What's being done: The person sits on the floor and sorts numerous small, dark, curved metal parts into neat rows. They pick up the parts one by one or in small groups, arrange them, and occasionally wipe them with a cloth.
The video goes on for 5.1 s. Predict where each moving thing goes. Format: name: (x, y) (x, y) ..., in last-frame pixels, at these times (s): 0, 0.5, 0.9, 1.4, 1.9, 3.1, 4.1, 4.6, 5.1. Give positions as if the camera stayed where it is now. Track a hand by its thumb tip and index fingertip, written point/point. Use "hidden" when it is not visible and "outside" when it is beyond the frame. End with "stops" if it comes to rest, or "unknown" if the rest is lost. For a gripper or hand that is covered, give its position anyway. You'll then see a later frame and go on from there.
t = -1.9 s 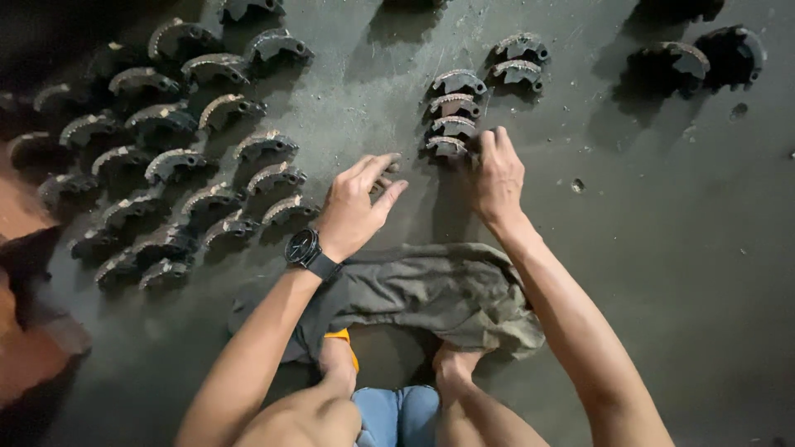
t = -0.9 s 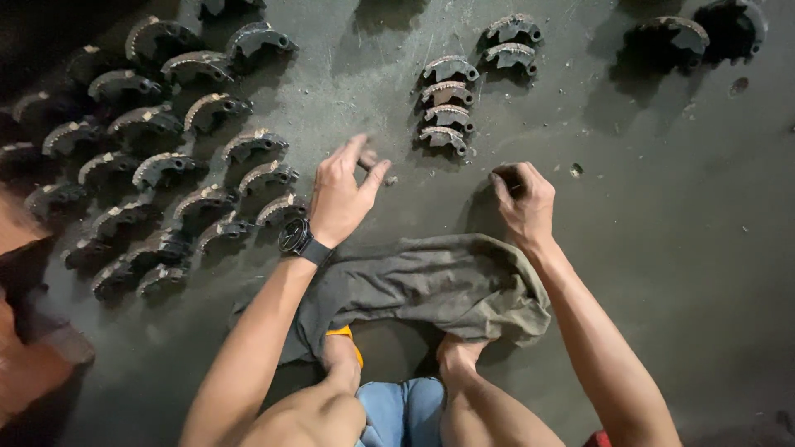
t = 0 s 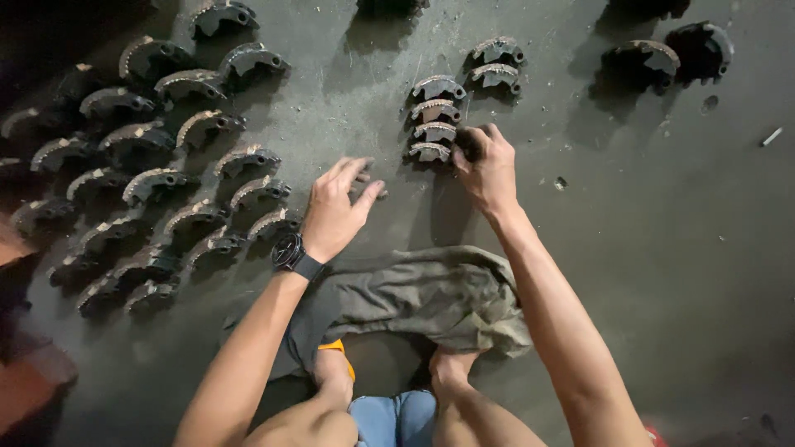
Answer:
curved metal brake shoe: (435, 132) (388, 172) (359, 183) (348, 191) (361, 188) (326, 179) (346, 181) (342, 200) (329, 184)
curved metal brake shoe: (439, 87) (439, 87) (431, 92) (367, 169) (378, 183) (345, 174) (365, 176) (359, 189) (316, 217)
curved metal brake shoe: (429, 151) (429, 151) (429, 151) (429, 151) (429, 151) (430, 160) (426, 94) stops
left hand: (380, 186)/(370, 163) (390, 167)/(397, 152) (347, 167)/(364, 159) (341, 162)/(365, 152) (339, 164)/(369, 157) (352, 192)/(372, 179) (376, 201)/(381, 189) (343, 173)/(379, 170) (299, 182)/(328, 210)
right hand: (458, 147)/(465, 128) (422, 188)/(422, 175) (438, 110)/(456, 82) (382, 190)/(394, 176) (373, 198)/(377, 160) (439, 176)/(437, 148) (421, 166)/(420, 156) (371, 211)/(371, 183) (393, 232)/(387, 220)

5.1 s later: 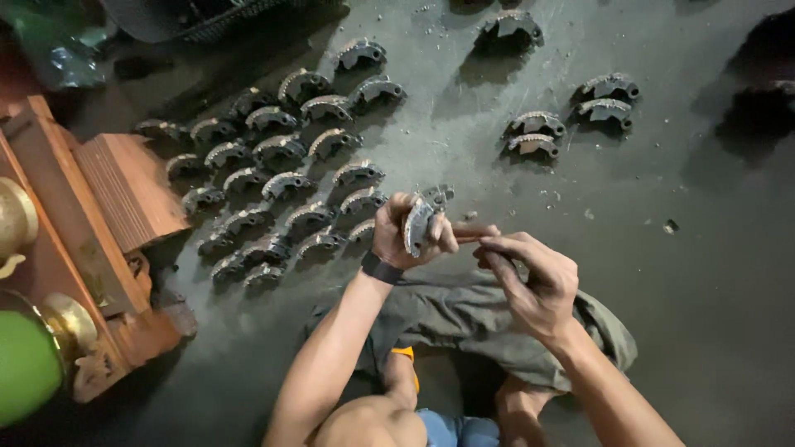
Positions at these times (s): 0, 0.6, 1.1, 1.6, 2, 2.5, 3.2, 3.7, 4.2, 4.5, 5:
curved metal brake shoe: (432, 201) (433, 203) (423, 221) (430, 218) (443, 210) (433, 207) (433, 210) (434, 211) (448, 213) (449, 214) (421, 224)
curved metal brake shoe: (417, 228) (436, 229) (502, 227) (482, 230) (467, 216) (454, 211) (449, 217) (454, 210) (469, 211) (468, 212) (429, 229)
curved metal brake shoe: (605, 110) (605, 110) (605, 110) (605, 110) (605, 110) (605, 110) (618, 149) (476, 227) (490, 210) (488, 211) (436, 233)
left hand: (406, 196)/(428, 224) (413, 204)/(438, 236) (410, 202)/(430, 201) (421, 204)/(455, 210) (465, 227)/(494, 214) (458, 216)/(472, 211) (435, 202)/(467, 218) (459, 228)/(476, 218) (486, 236)/(487, 218) (484, 235)/(487, 217) (402, 217)/(454, 241)
right hand: (491, 252)/(487, 240) (449, 269)/(460, 249) (485, 255)/(511, 240) (473, 259)/(497, 242) (475, 248)/(489, 224) (586, 221)/(589, 210) (626, 169)/(641, 153) (489, 227)/(472, 208) (496, 235)/(499, 215) (497, 242)/(502, 216) (544, 240)/(538, 228)

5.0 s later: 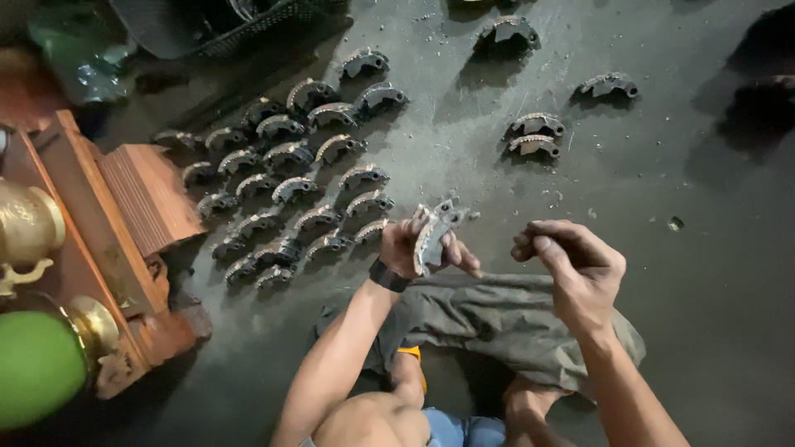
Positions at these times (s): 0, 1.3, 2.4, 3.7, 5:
curved metal brake shoe: (421, 227) (442, 215) (455, 215) hidden hidden
curved metal brake shoe: (429, 232) (458, 214) (470, 215) (501, 310) (548, 207)
curved metal brake shoe: (436, 236) (477, 218) (483, 216) hidden hidden
curved metal brake shoe: (607, 86) (602, 112) (491, 217) hidden hidden
left hand: (402, 221)/(453, 244) (470, 242)/(479, 227) (481, 241)/(482, 231) (481, 318)/(505, 309) (543, 231)/(537, 199)
right hand: (541, 241)/(535, 230) (608, 128)/(616, 102) (514, 235)/(503, 195) (507, 349)/(483, 283) (562, 212)/(563, 194)

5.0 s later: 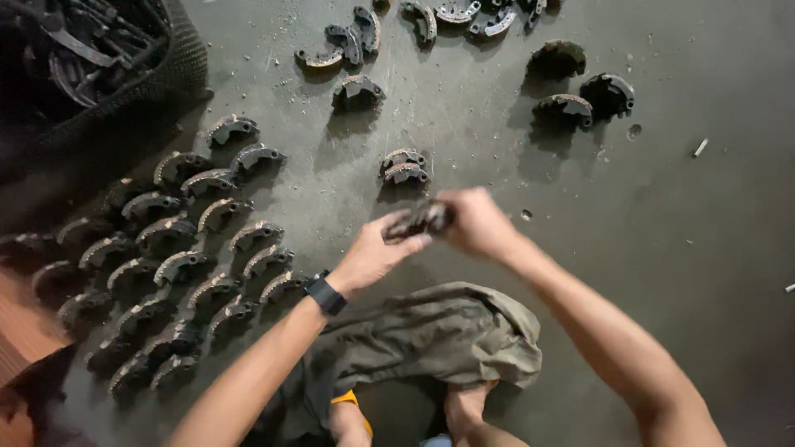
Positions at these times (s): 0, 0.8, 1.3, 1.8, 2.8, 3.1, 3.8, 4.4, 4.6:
curved metal brake shoe: (419, 222) (483, 103) (484, 101) (499, 107) stops
curved metal brake shoe: (420, 21) (420, 21) (420, 21) (420, 21) (463, 63) (471, 180) (461, 199) stops
curved metal brake shoe: outside outside outside outside hidden hidden outside (469, 159) (455, 172)
left hand: (424, 244)/(415, 221) (366, 243)/(370, 237) (363, 242)/(366, 238) (351, 220)/(343, 194) (330, 181)/(326, 147) stops
right hand: (437, 226)/(433, 212) (501, 103)/(493, 89) (497, 110)/(494, 75) (490, 117)/(503, 62) (464, 84)/(490, 74) (493, 206)/(502, 182) outside (472, 189)/(478, 153) (486, 197)/(468, 169)

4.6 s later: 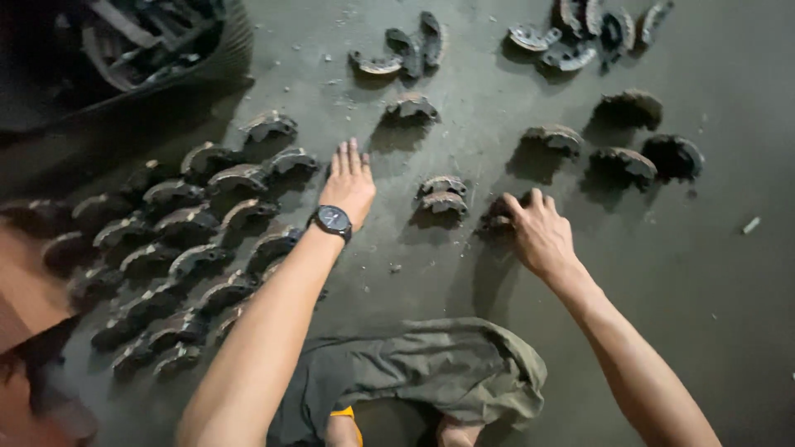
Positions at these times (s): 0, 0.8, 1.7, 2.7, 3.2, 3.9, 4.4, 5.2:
curved metal brake shoe: (375, 65) (374, 46) (523, 194) (503, 205) stops
curved metal brake shoe: (569, 58) (569, 58) hidden (602, 46) (577, 227) (542, 256) stops
curved metal brake shoe: (655, 21) (655, 21) hidden hidden hidden hidden outside (589, 215)
left hand: (355, 183)/(360, 149) (361, 186)/(361, 154) (346, 193)/(352, 152) (349, 181)/(353, 146) (356, 202)/(357, 147) (355, 187)/(360, 142) stops
right hand: (521, 228)/(507, 195) (373, 44)/(387, 34) (539, 205)/(542, 180) (590, 55)/(588, 40) (606, 221)/(577, 201) (567, 225)/(575, 204) outside (589, 222)/(606, 202)

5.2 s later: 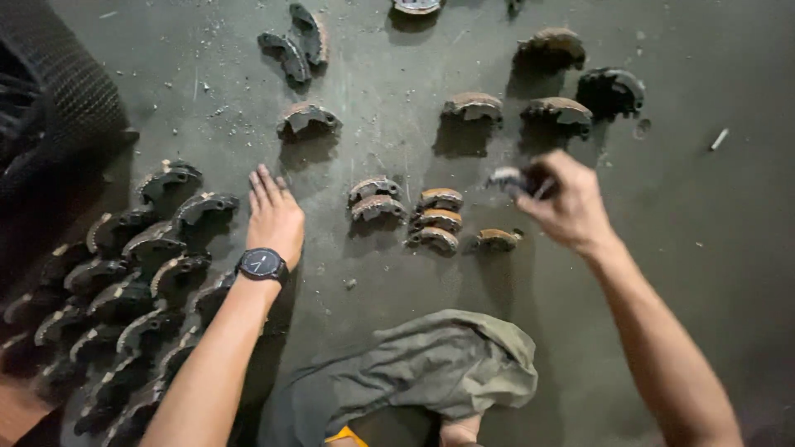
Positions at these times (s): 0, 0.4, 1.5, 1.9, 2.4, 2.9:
curved metal brake shoe: (517, 183) (502, 223) (482, 215) stops
curved metal brake shoe: hidden outside (512, 34) (449, 223) (529, 195) (488, 194)
left hand: (283, 209)/(273, 176) (281, 215)/(272, 178) (285, 209)/(275, 175) (330, 254)/(313, 210) (352, 298)/(340, 260) (348, 299)/(339, 264)
right hand: (516, 190)/(527, 165) (513, 222)/(514, 196) (549, 13)/(522, 20) (470, 212)/(447, 203) (520, 202)/(535, 186) (486, 194)/(489, 180)

